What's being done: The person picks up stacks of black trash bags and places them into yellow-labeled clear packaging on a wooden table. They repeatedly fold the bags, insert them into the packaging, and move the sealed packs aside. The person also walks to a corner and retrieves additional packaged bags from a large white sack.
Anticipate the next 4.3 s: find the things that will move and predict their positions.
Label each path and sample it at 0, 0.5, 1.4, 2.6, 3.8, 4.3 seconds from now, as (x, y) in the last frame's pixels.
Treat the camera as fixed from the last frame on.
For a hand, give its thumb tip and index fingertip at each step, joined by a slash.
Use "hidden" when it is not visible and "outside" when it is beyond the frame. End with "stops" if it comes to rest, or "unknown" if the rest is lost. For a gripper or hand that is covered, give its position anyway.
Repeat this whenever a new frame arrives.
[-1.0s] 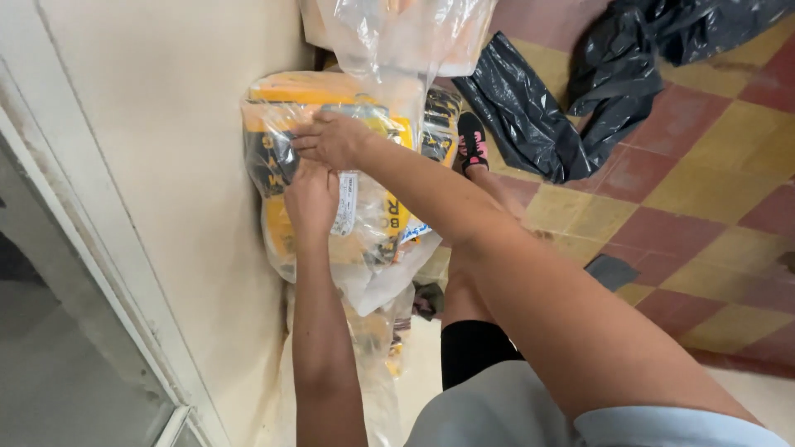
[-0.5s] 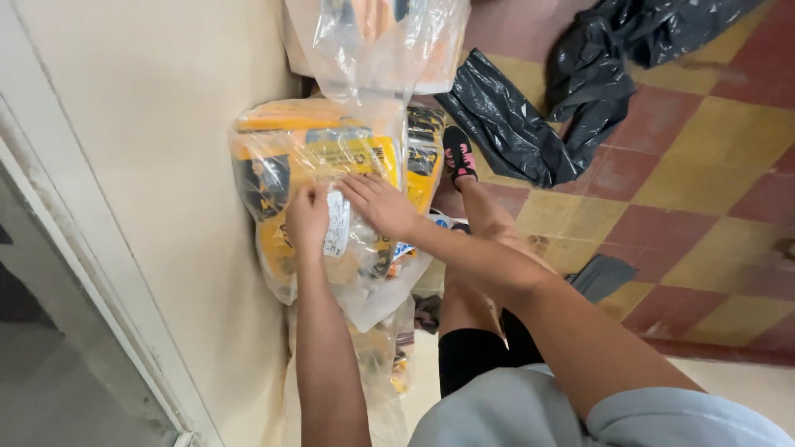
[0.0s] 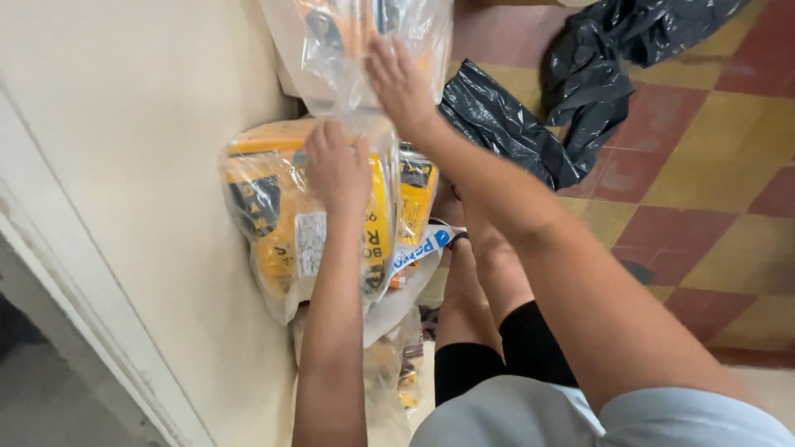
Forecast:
large clear plastic sack of orange packs: (354, 52) (385, 47) (385, 39) stops
stack of orange-printed clear packaging bags: hidden (400, 28) (412, 41) outside outside outside
left hand: (362, 140)/(327, 119) (304, 105)/(297, 99) (340, 186)/(301, 167) (439, 418)/(438, 399) (781, 384)/(770, 343) outside
right hand: (391, 100)/(366, 70) (475, 165)/(493, 152) (383, 67)/(382, 62) outside outside outside

